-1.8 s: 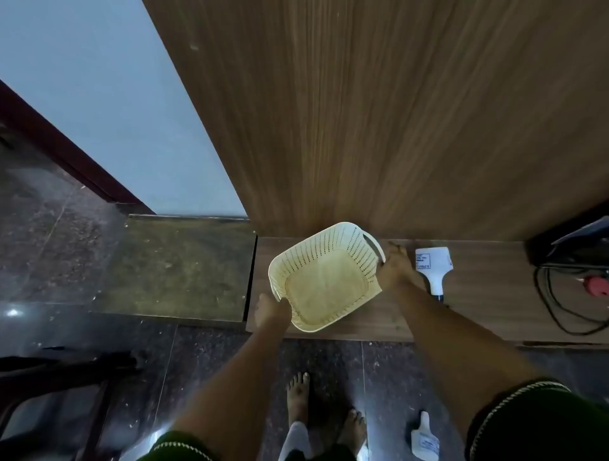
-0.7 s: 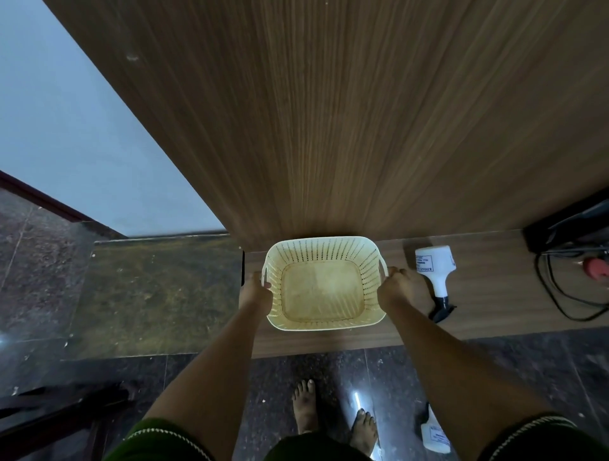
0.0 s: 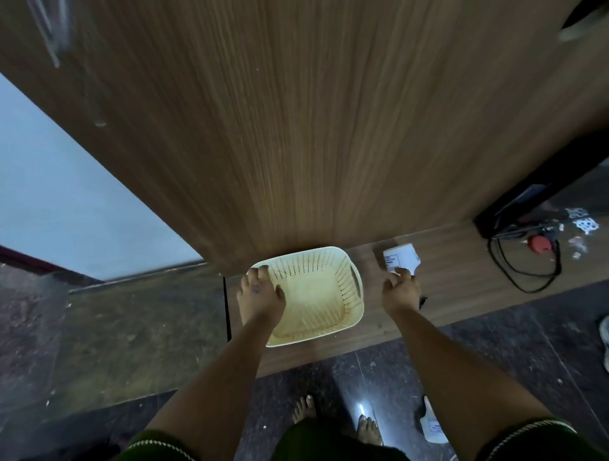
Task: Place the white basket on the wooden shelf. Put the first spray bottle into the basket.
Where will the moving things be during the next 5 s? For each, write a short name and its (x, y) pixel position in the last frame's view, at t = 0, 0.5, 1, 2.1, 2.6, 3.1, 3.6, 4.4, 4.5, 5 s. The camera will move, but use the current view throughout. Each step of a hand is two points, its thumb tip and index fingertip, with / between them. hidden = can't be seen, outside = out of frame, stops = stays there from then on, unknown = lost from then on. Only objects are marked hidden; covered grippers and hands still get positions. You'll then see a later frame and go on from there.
white spray bottle with black trigger: (402, 260) (402, 260) (407, 265) (335, 239) (278, 286) (275, 294) (279, 294) (288, 292) stops
left hand: (278, 289)/(265, 272) (392, 264)/(380, 249) (402, 259)/(396, 239) (348, 238)/(306, 240) (268, 294)/(275, 292) (255, 294)/(256, 291) (259, 291)/(259, 283) (261, 288)/(260, 278) (261, 290)/(259, 279) (264, 288)/(254, 279)
right hand: (388, 282)/(397, 272) (439, 316)/(448, 315) (427, 308)/(421, 311) (398, 227)/(384, 216) (278, 270)/(270, 266) (262, 283)/(258, 278) (271, 282)/(266, 274) (283, 277)/(278, 269) (283, 278)/(279, 269) (282, 282)/(284, 265)

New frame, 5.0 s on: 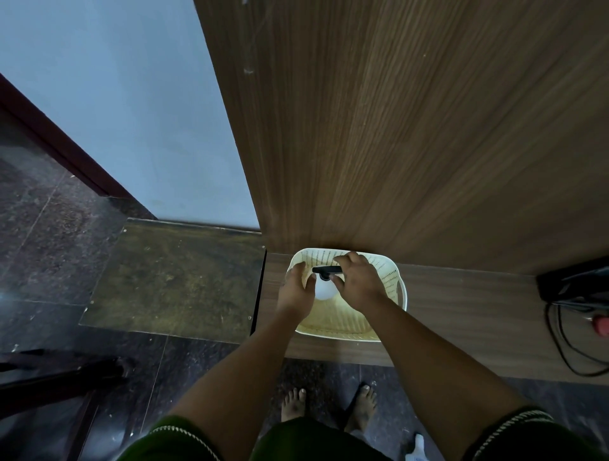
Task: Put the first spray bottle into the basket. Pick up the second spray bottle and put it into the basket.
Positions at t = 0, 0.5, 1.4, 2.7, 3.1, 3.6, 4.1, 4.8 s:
white spray bottle with black trigger: hidden hidden outside outside outside outside (218, 421) (385, 292)
left hand: (313, 275)/(303, 263) (261, 333)/(235, 319) outside outside outside outside (136, 424)/(137, 420) (385, 280)/(389, 278)
right hand: (332, 276)/(337, 259) (304, 313)/(304, 291) outside outside outside outside (244, 438)/(248, 378) (388, 312)/(395, 284)

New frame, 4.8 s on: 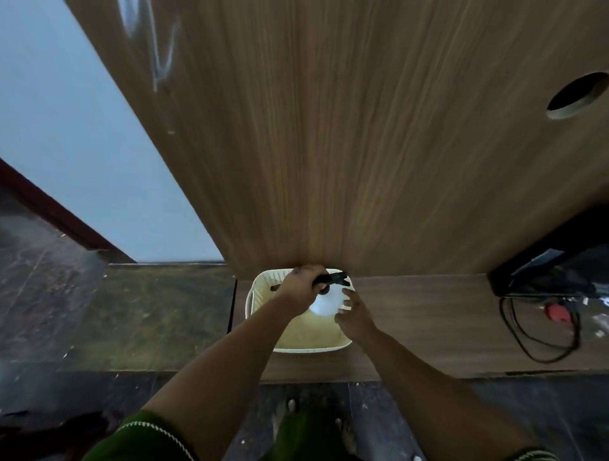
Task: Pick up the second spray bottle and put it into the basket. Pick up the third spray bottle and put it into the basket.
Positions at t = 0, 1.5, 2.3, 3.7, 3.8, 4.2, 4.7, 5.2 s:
left hand: (321, 285)/(325, 283) (326, 285)/(328, 276) (307, 292)/(300, 274) unknown
right hand: (335, 316)/(341, 291) (330, 311)/(339, 292) (334, 309)/(340, 299) outside outside outside outside outside

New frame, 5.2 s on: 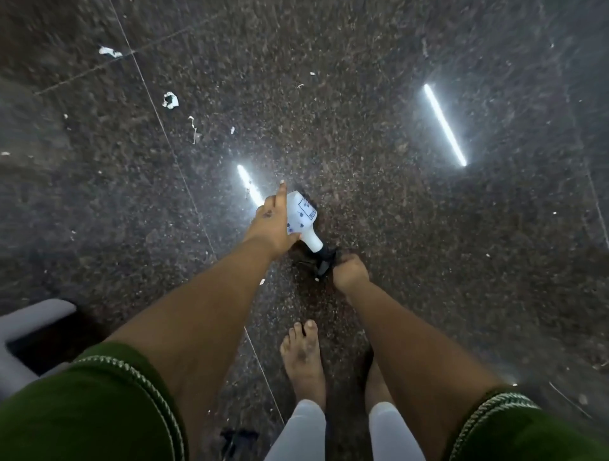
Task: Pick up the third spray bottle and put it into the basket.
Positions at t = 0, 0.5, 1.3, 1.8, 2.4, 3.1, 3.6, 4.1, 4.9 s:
white spray bottle with black trigger: (302, 219) (291, 224) (518, 152) outside outside outside outside outside outside
left hand: (298, 233)/(280, 181) (296, 234)/(278, 202) unknown

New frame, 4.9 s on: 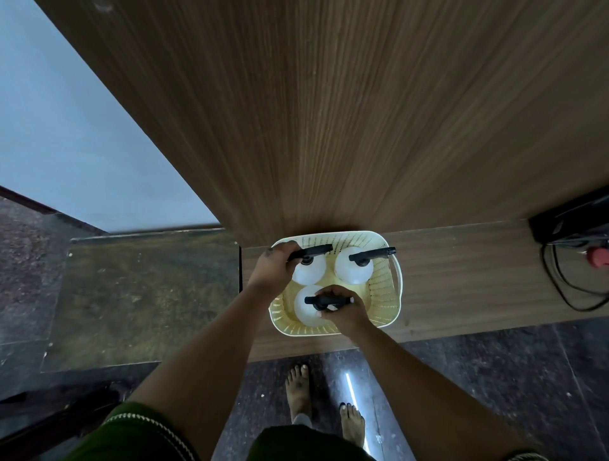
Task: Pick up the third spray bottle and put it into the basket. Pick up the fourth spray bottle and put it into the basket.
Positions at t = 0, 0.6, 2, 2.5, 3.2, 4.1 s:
white spray bottle with black trigger: (308, 266) (308, 265) (312, 267) (312, 267) (326, 283) hidden
left hand: (297, 258)/(300, 256) (302, 257)/(299, 248) (301, 256)/(310, 254) (304, 258)/(303, 233) (373, 337)/(363, 307) outside/(418, 441)
right hand: (320, 318)/(320, 301) (337, 322)/(329, 294) (335, 314)/(331, 303) (336, 318)/(335, 287) (418, 357)/(419, 337) outside

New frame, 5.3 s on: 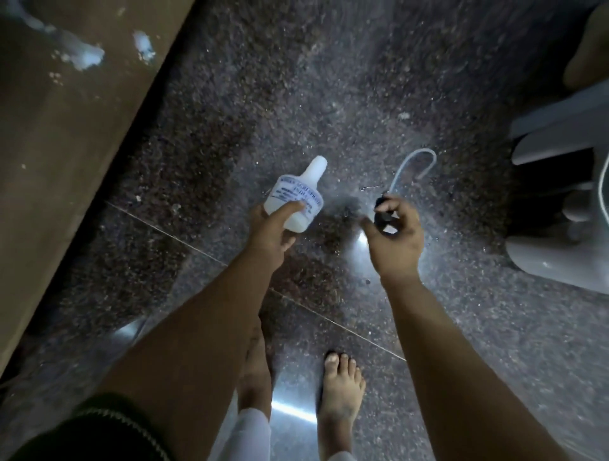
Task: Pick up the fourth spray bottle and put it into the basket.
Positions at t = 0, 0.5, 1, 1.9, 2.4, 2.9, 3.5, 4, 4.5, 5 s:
white spray bottle body: (296, 199) (257, 208) (246, 210) (262, 219) (265, 226) (259, 215) (254, 203) (253, 185) (248, 185) (221, 178)
black spray head with dip tube: (385, 214) (406, 229) (404, 232) (387, 219) (345, 199) (330, 190) (314, 147) (309, 113) (303, 119) (283, 99)
left hand: (303, 205)/(289, 200) (246, 218)/(247, 210) (242, 216)/(236, 203) (254, 226)/(250, 208) (245, 233)/(254, 215) (259, 217)/(254, 199) (246, 200)/(248, 185) (246, 183)/(250, 164) (242, 182)/(242, 164) (194, 159)/(220, 158)
right hand: (364, 218)/(378, 211) (398, 219)/(399, 219) (393, 218)/(400, 222) (376, 214)/(378, 218) (329, 206)/(333, 200) (312, 185)/(314, 192) (301, 170)/(293, 157) (287, 127)/(293, 130) (276, 127)/(281, 131) (259, 100)/(243, 110)

